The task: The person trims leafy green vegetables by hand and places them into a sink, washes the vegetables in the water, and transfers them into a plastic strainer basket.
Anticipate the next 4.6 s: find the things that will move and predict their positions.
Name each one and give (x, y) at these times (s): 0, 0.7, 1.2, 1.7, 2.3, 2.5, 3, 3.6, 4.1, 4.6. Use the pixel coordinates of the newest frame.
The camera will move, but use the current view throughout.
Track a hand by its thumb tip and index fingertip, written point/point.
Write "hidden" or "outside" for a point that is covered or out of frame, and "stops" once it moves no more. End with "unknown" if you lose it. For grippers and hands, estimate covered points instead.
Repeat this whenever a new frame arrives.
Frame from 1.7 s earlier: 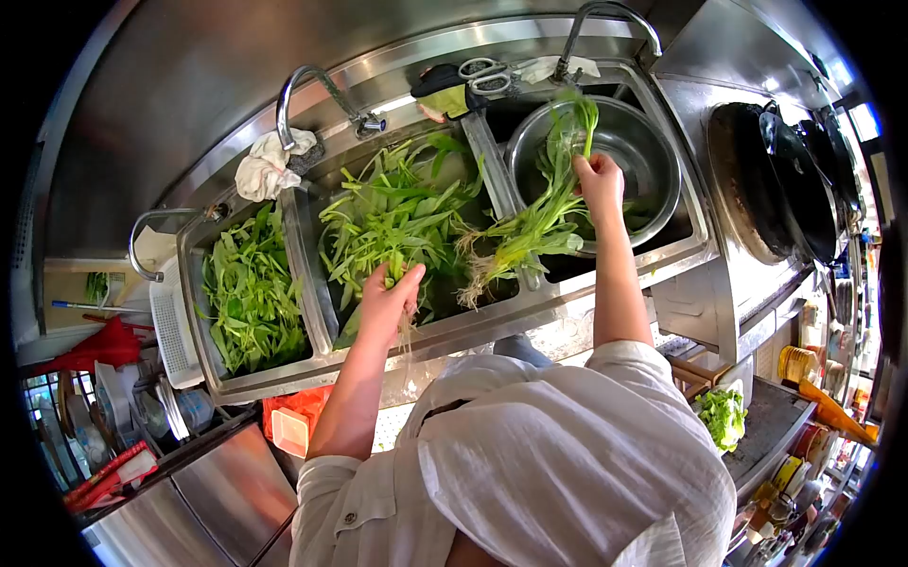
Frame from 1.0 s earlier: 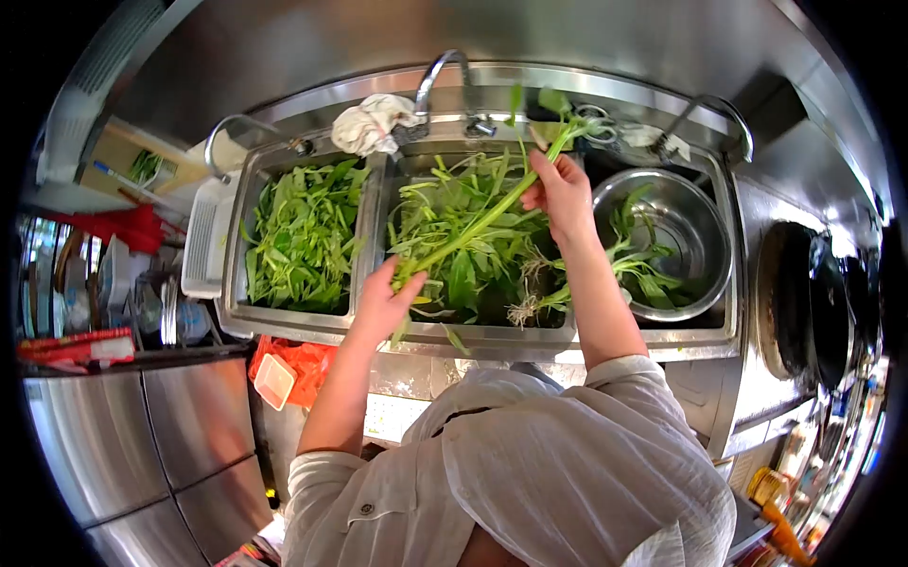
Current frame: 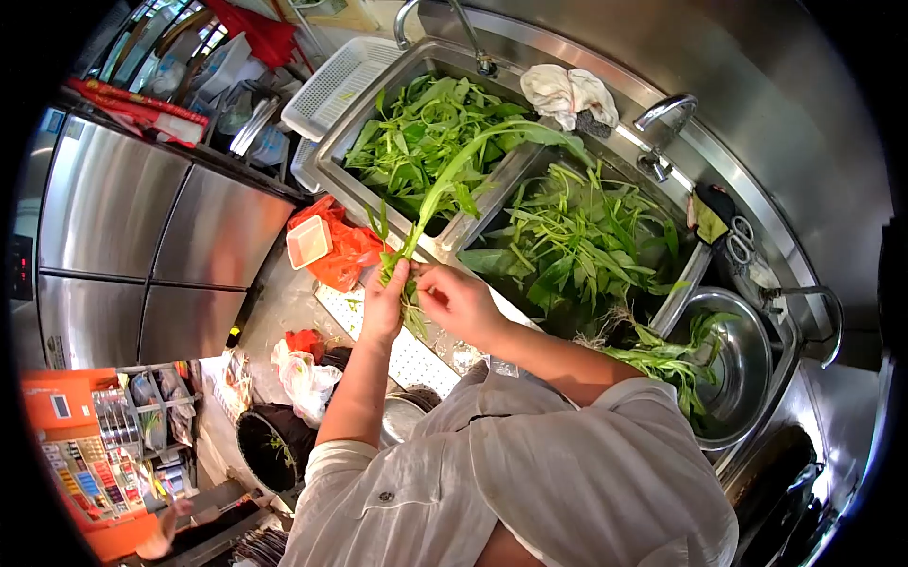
bunch of long water spinach stalks: (423, 220) (404, 236) (437, 241) (468, 251) (468, 245) (487, 258) (498, 252) (511, 251) (518, 244) (535, 245)
left hand: (403, 261)/(412, 262) (361, 282)/(370, 289) (391, 276)/(400, 285) (435, 278)/(436, 286) (429, 268)/(431, 277) (461, 281)/(459, 286) (480, 274)/(477, 276) (501, 269)/(488, 258) (522, 257)/(517, 254) (528, 255)/(523, 254)
right hand: (423, 295)/(430, 287) (544, 177)/(542, 166) (561, 204)/(564, 197) (634, 191)/(623, 190) (581, 217)/(573, 213) (587, 200)/(580, 200) (576, 203)/(575, 210) (607, 194)/(592, 205) (553, 225)/(543, 235) (578, 258)/(571, 253)

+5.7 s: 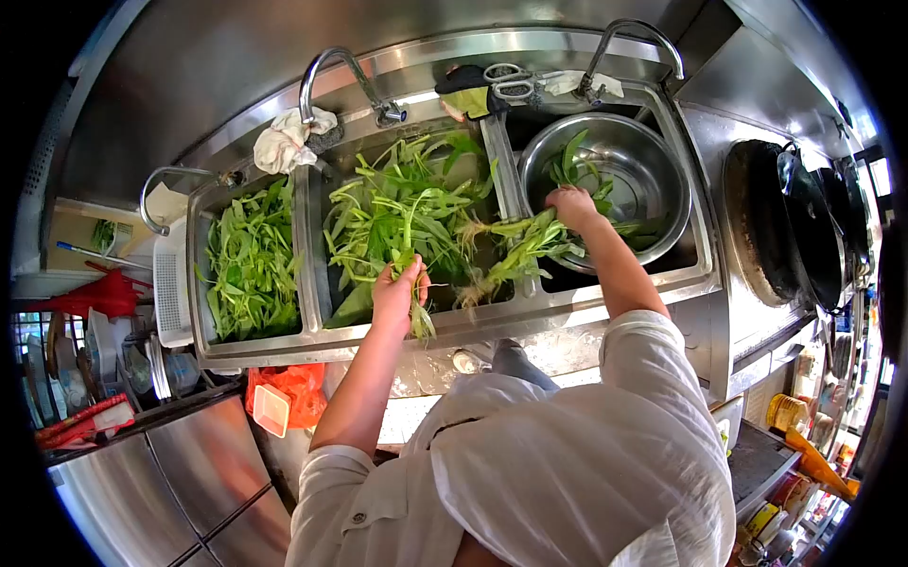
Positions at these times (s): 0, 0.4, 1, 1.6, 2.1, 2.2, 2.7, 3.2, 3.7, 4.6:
bunch of long water spinach stalks: (404, 255) (406, 200) (260, 293) (230, 358) (248, 352) (254, 349) (284, 335) (286, 329) (300, 326) (312, 296)
leafy water spinach stalk with roots: (522, 227) (468, 199) (281, 239) (255, 292) (268, 281) (276, 280) (297, 268) (303, 274) (315, 289) (314, 280)
left hand: (418, 259)/(420, 264) (418, 214)/(410, 194) (267, 307)/(249, 289) (239, 363)/(240, 357) (258, 357)/(254, 349) (265, 356)/(260, 344) (290, 344)/(279, 331) (297, 332)/(293, 325) (311, 329)/(308, 319) (320, 296)/(320, 288)
right hand: (559, 204)/(547, 199) (508, 187)/(489, 172) (304, 220)/(293, 205) (307, 241)/(307, 238) (311, 232)/(319, 246) (317, 233)/(327, 241) (331, 220)/(333, 217) (325, 235)/(324, 234) (331, 259)/(332, 258) (334, 280)/(328, 271)

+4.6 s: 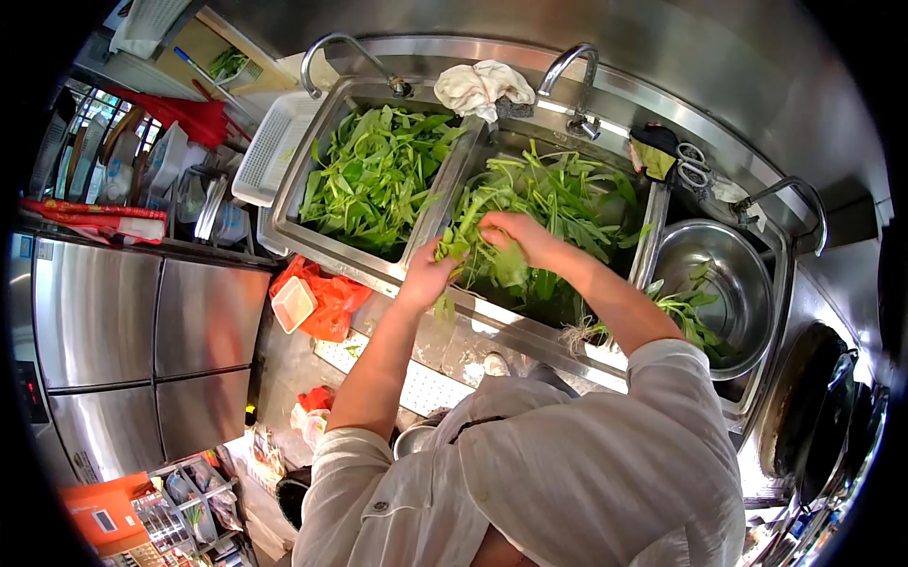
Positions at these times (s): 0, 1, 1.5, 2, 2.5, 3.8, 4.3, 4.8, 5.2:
bunch of long water spinach stalks: (453, 245) (342, 329) (338, 363) (361, 335) (367, 341) (366, 322) (325, 327) (208, 518) (247, 533)
left hand: (464, 251)/(464, 243) (350, 322)/(352, 326) (349, 360)/(349, 364) (375, 333)/(374, 341) (381, 338)/(380, 343) (384, 319)/(381, 315) (344, 325)/(340, 320) (214, 514)/(208, 514) (242, 533)/(237, 539)
right hand: (482, 244)/(478, 231) (573, 233)/(576, 226) (553, 214)/(550, 213) (558, 174)/(561, 173) (555, 173)/(549, 163) (536, 18)/(517, 13) (383, 293)/(366, 271) (431, 284)/(429, 281) (396, 365)/(393, 360)

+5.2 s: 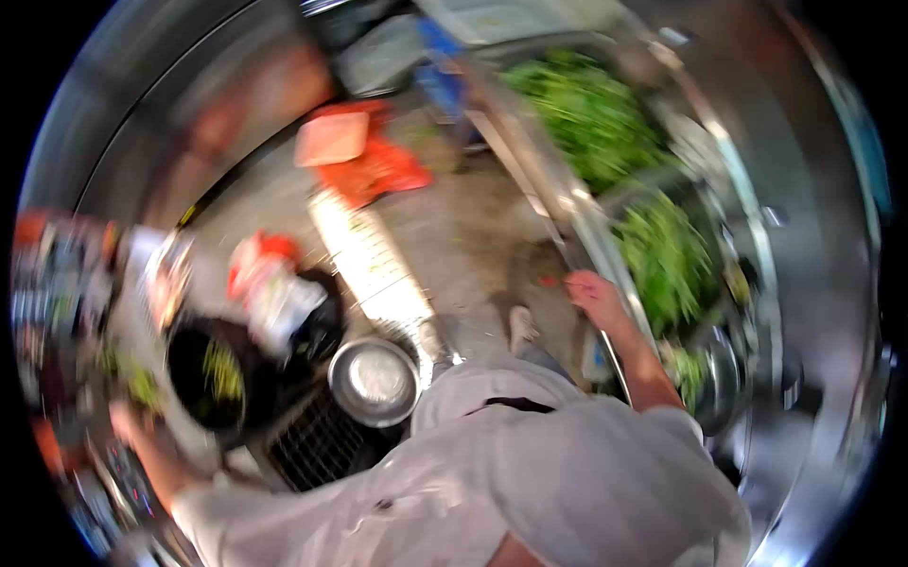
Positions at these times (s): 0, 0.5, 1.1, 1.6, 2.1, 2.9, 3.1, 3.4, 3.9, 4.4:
bunch of rooted water spinach: (684, 369) (684, 369) (694, 372) (751, 355) (757, 288) (704, 260) (710, 261) (711, 260) (707, 280) (699, 271)
thin water spinach stalk: hidden hidden (693, 393) (694, 374) (749, 373) stops
left hand: (129, 378)/(116, 382) (412, 258)/(410, 233) (673, 364)/(670, 353) (735, 339)/(731, 340) (726, 270)/(721, 273) (691, 262)/(688, 256) (684, 254)/(680, 251) (691, 250)/(687, 254) (678, 268)/(674, 270) (686, 271)/(681, 274)
right hand: (574, 289)/(569, 282) (626, 341)/(624, 337) (679, 385)/(677, 381) (685, 384)/(681, 382) (763, 320)/(766, 312) (717, 275)/(712, 271) (731, 277)/(728, 272) (717, 277)/(714, 269) (712, 274)/(704, 278) (707, 275)/(700, 272)

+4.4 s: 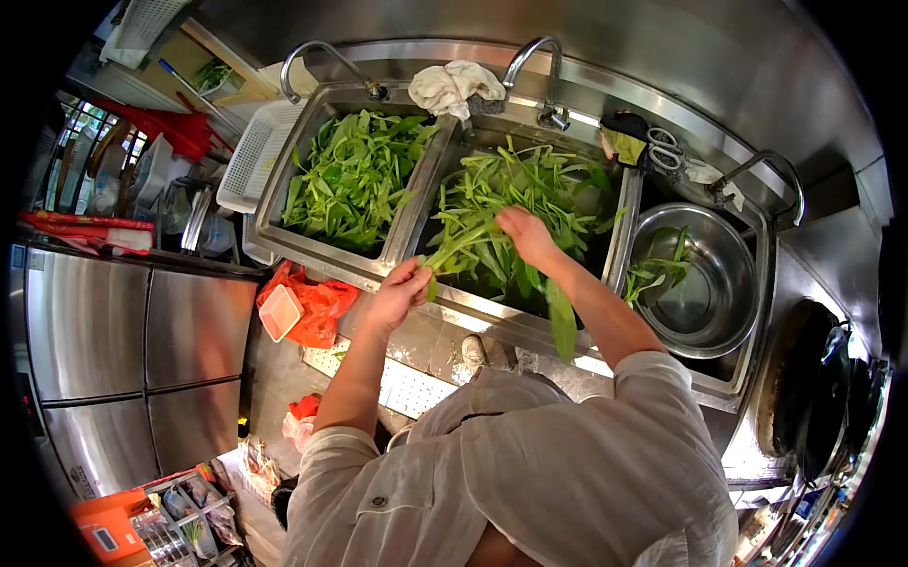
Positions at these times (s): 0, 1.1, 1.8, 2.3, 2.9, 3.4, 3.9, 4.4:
bunch of rooted water spinach: (463, 241) (486, 221) (563, 273) (579, 284) (509, 275) (481, 280) (475, 276) (400, 280)
thin water spinach stalk: (645, 272) (645, 272) (649, 276) (665, 280) (573, 261) (548, 258) (546, 264) (491, 271)
left hand: (428, 269)/(428, 277) (485, 237)/(474, 249) (554, 286)/(548, 300) (570, 299)/(573, 306) (517, 290)/(518, 299) (493, 289)/(487, 299) (481, 291)/(474, 295) (405, 293)/(398, 296)
right hand: (502, 218)/(499, 218) (527, 191)/(527, 188) (630, 280)/(632, 286) (655, 257)/(651, 261) (575, 227)/(567, 227) (516, 290)/(511, 281) (516, 260)/(515, 257) (546, 223)/(531, 213)

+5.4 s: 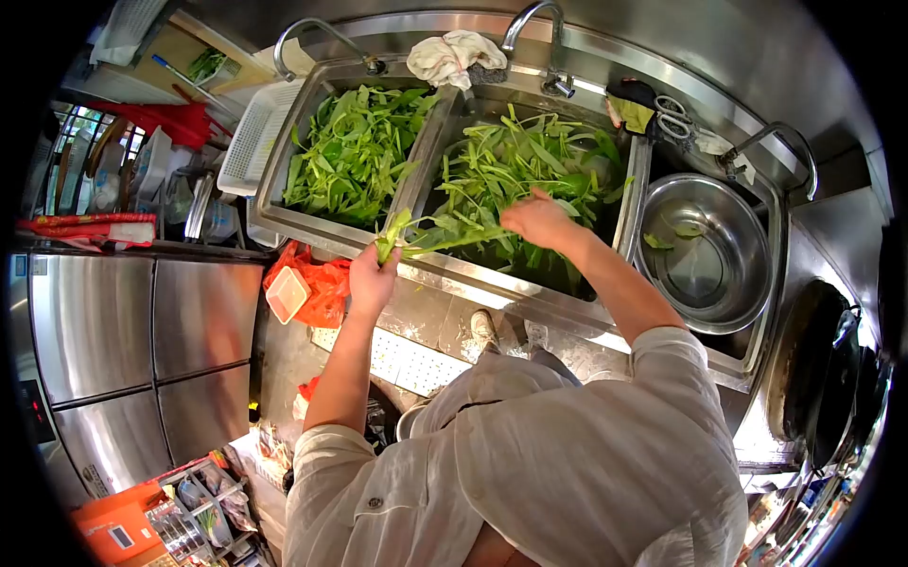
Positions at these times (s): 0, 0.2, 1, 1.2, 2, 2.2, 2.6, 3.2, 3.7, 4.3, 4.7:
bunch of rooted water spinach: (389, 238) (399, 237) (434, 223) (440, 225) (447, 230) (425, 246) (394, 308) (356, 391) (253, 528) hidden hidden
thin water spinach stalk: (465, 240) (476, 229) (479, 228) (478, 232) (490, 235) (467, 249) (424, 312) (375, 381) hidden hidden hidden
loose green leaves: (671, 237) (671, 237) (671, 237) (671, 237) (671, 237) (671, 237) (650, 237) hidden hidden hidden hidden
left hand: (398, 252)/(391, 250) (409, 249)/(404, 258) (446, 237)/(439, 250) (452, 237)/(447, 247) (469, 237)/(464, 247) (441, 253)/(438, 263) (404, 321)/(407, 329) (370, 389)/(374, 390) (273, 531)/(279, 539) (413, 253)/(393, 216) (502, 216)/(500, 175)
right hand: (521, 223)/(507, 219) (542, 199)/(534, 195) (520, 194)/(516, 195) (512, 218)/(507, 214) (531, 202)/(521, 211) (588, 188)/(586, 180) (650, 238)/(654, 226) (552, 190)/(554, 177) (522, 199)/(531, 180) (548, 200)/(580, 169) (524, 221)/(524, 188)

